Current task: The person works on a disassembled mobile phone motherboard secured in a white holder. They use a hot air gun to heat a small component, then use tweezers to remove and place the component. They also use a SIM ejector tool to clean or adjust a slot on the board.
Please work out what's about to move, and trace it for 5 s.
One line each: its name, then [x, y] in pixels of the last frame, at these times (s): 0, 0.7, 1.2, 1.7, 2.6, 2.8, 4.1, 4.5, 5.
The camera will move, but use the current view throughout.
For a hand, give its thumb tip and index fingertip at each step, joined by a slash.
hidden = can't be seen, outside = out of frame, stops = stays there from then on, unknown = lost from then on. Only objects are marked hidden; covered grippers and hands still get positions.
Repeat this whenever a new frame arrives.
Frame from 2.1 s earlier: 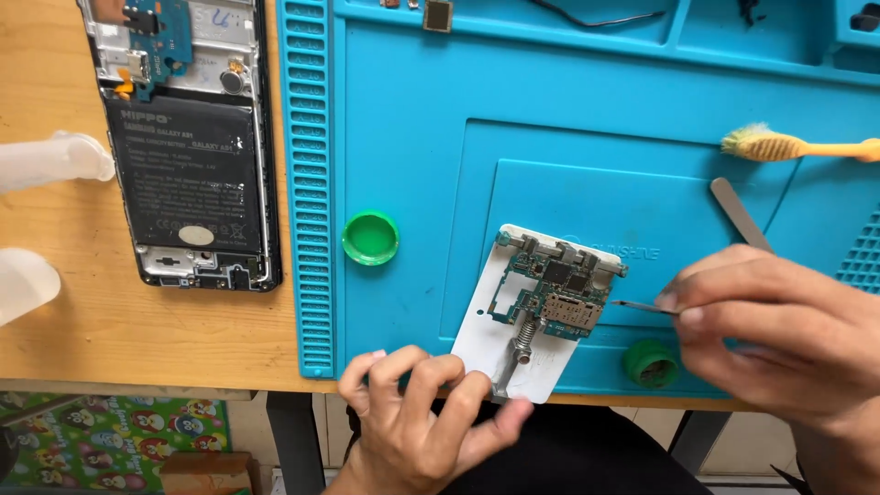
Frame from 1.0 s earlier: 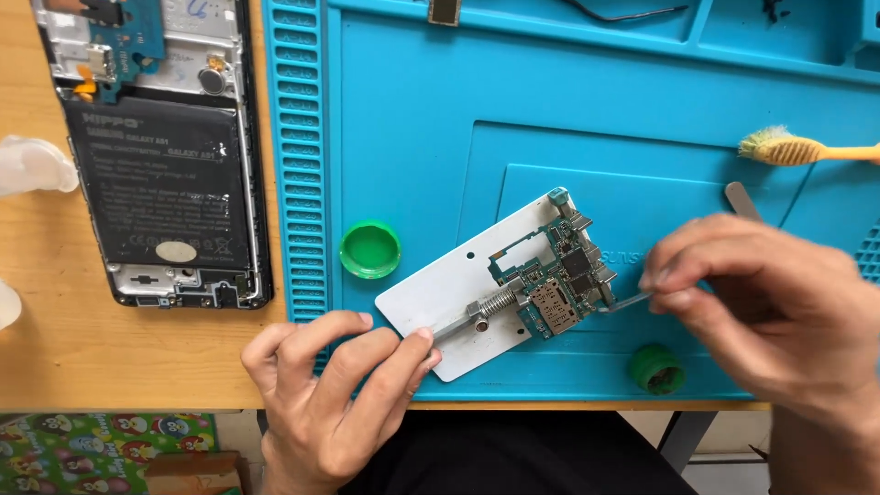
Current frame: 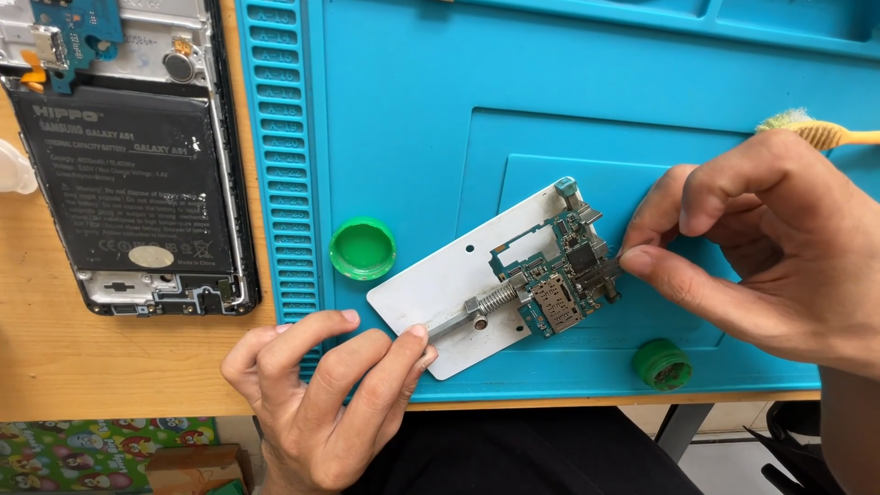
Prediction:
white holder with clamped motherboard: [492, 285] [492, 285] [492, 285] [492, 285] [492, 285] [492, 285] [536, 264] stops
small slotted metal blade: [605, 274] [612, 272] [612, 272] [611, 274] [610, 274] [611, 272] [668, 291] [655, 285] [661, 294]
left hand: [427, 349]/[421, 332] [428, 349]/[422, 332] [431, 348]/[424, 331] [431, 348]/[425, 334] [431, 349]/[425, 332] [432, 347]/[426, 332] [448, 293]/[460, 282] [455, 282]/[460, 275] [453, 287]/[461, 274]
right hand: [639, 264]/[705, 223] [643, 260]/[725, 233] [642, 263]/[728, 239] [638, 264]/[726, 254] [638, 263]/[731, 259] [638, 259]/[732, 254] [701, 282]/[701, 291] [688, 279]/[680, 285] [690, 308]/[687, 296]

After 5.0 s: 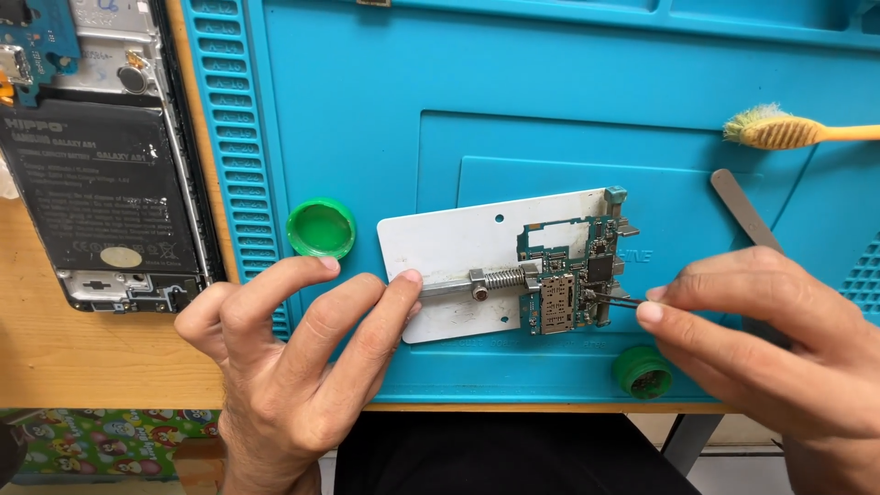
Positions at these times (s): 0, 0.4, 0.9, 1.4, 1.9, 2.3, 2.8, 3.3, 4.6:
small slotted metal blade: [623, 301] [640, 322] [618, 296] [610, 300] [610, 297] [610, 299] [613, 309] [609, 308] [618, 307]
left hand: [401, 293]/[412, 279] [400, 296]/[411, 282] [403, 297]/[416, 280] [401, 299]/[418, 279] [410, 296]/[424, 280] [412, 301]/[427, 282] [419, 305]/[431, 285] stops
right hand: [652, 316]/[646, 304] [684, 357]/[665, 314] [684, 339]/[645, 294] [660, 306]/[635, 311] [652, 322]/[635, 317] [661, 331]/[636, 319] [665, 346]/[639, 333] [648, 337]/[633, 331] [651, 339]/[641, 332]

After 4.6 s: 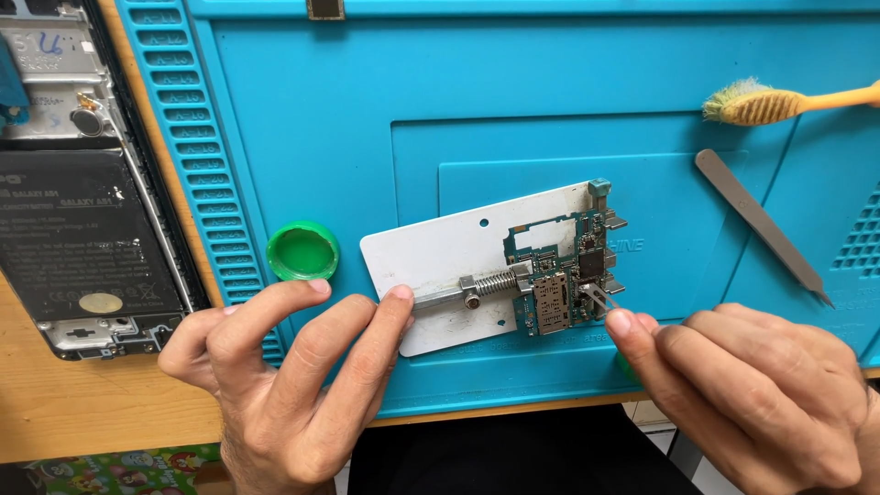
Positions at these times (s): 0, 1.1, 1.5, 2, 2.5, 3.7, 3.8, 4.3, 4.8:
right hand: [638, 327]/[624, 321] [637, 311]/[625, 313] [632, 335]/[614, 326] [629, 326]/[616, 326] [633, 322]/[620, 322] [630, 276]/[651, 287] [627, 273]/[650, 286] stops

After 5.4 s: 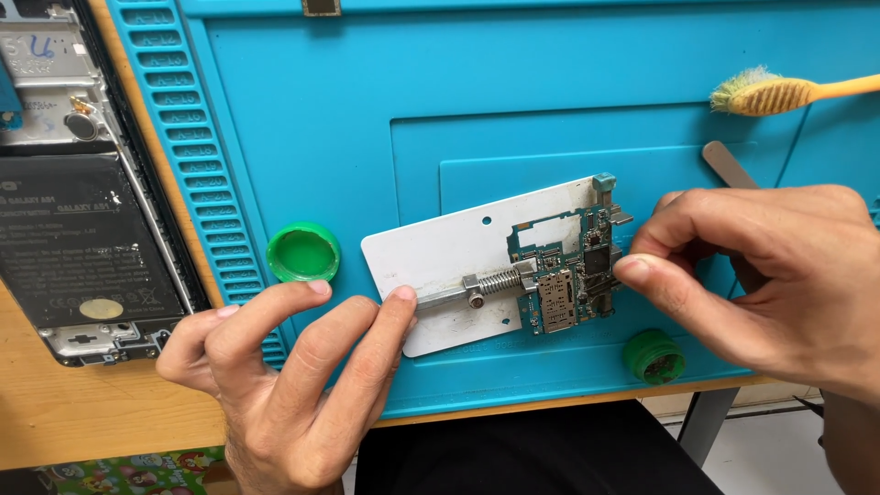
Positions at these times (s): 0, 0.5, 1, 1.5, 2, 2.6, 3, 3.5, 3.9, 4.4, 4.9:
white holder with clamped motherboard: [492, 269] [492, 269] [492, 269] [487, 273] [509, 334] [474, 289] [474, 289] [474, 289] [517, 287] [526, 282] [526, 282]
small slotted metal blade: [605, 285] [610, 285] [618, 279] [720, 291] outside outside outside outside [712, 315] [613, 264] [597, 255]
small green jar of paste: [653, 356] [653, 356] [653, 356] [653, 356] [653, 356] [567, 95] [551, 82] stops
metal tweezers: [732, 168] [732, 168] [732, 168] [732, 168] [732, 168] [732, 168] [732, 168] [435, 268] [424, 377] [362, 442] hidden
left hand: [390, 312]/[406, 297] [388, 312]/[405, 296] [388, 313]/[405, 295] [404, 320]/[391, 307] outside [613, 196]/[627, 97] [794, 311]/outside outside [426, 491]/[435, 453] [350, 441]/[368, 434] [369, 416]/[419, 403]
right hand: [621, 257]/[650, 277] [630, 256]/[655, 274] [644, 254]/[665, 269] [744, 289]/[759, 267] outside outside outside outside [740, 311]/[751, 321] [633, 292]/[654, 268] [614, 283]/[634, 257]

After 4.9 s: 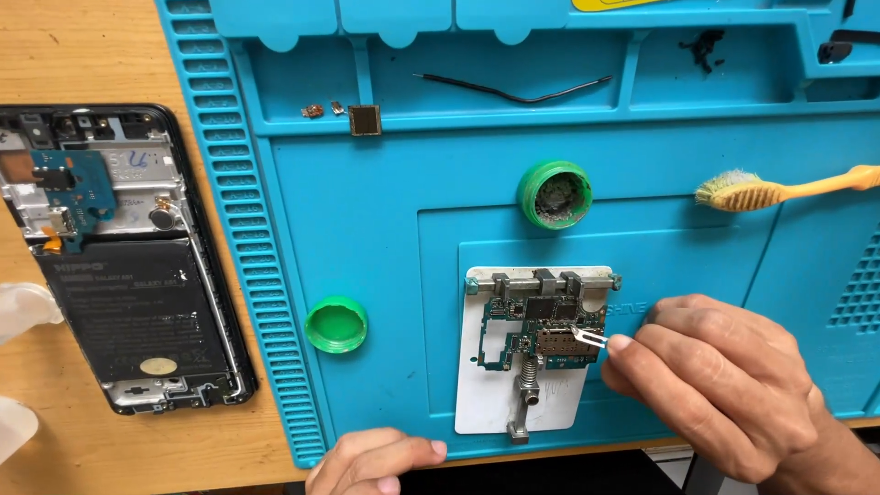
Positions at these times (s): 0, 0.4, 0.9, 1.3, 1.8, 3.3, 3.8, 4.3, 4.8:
small slotted metal blade: [591, 337] [587, 335] [605, 316] [607, 311] [590, 311] [615, 358] outside outside outside
metal tweezers: hidden hidden hidden hidden hidden [395, 376] [398, 450] stops
left hand: [388, 472]/[432, 458] [391, 474]/[439, 452] [391, 468]/[435, 453] [392, 463]/[441, 444] [399, 463]/[424, 454] [381, 408]/[379, 375] outside outside outside
right hand: [606, 363]/[623, 342] [603, 358]/[617, 339] [622, 327]/[625, 322] [629, 309]/[633, 308] [609, 315]/[614, 304] [658, 387]/[649, 361] outside outside outside

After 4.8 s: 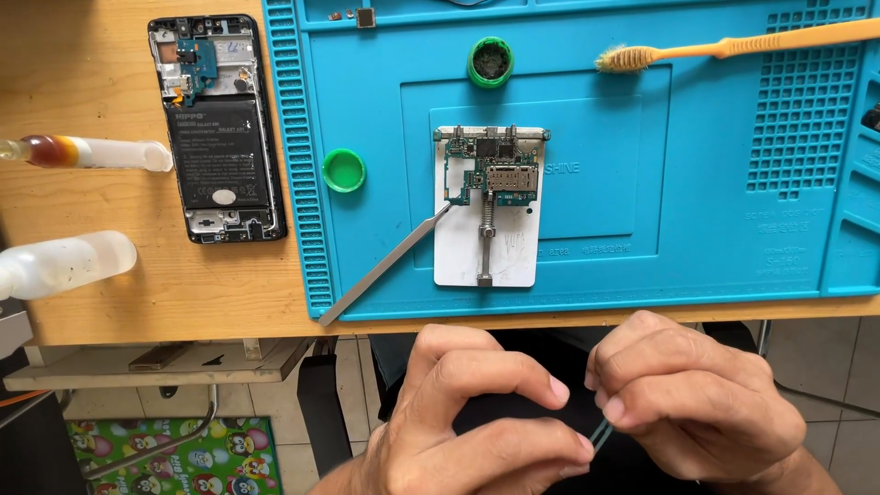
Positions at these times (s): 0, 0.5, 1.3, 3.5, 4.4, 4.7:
small slotted metal blade: [601, 433] [573, 418] [584, 384] hidden [593, 111] [596, 125]
left hand: [580, 455]/[584, 448] [553, 433]/[550, 421] [566, 406]/[567, 407] [346, 258]/[348, 250] [482, 238]/[477, 193] [511, 155]/[525, 113]
right hand: [615, 406]/[616, 407] [586, 404]/[580, 391] [596, 373]/[614, 396] [780, 175]/[756, 180] [624, 106]/[611, 104] [625, 132]/[609, 114]

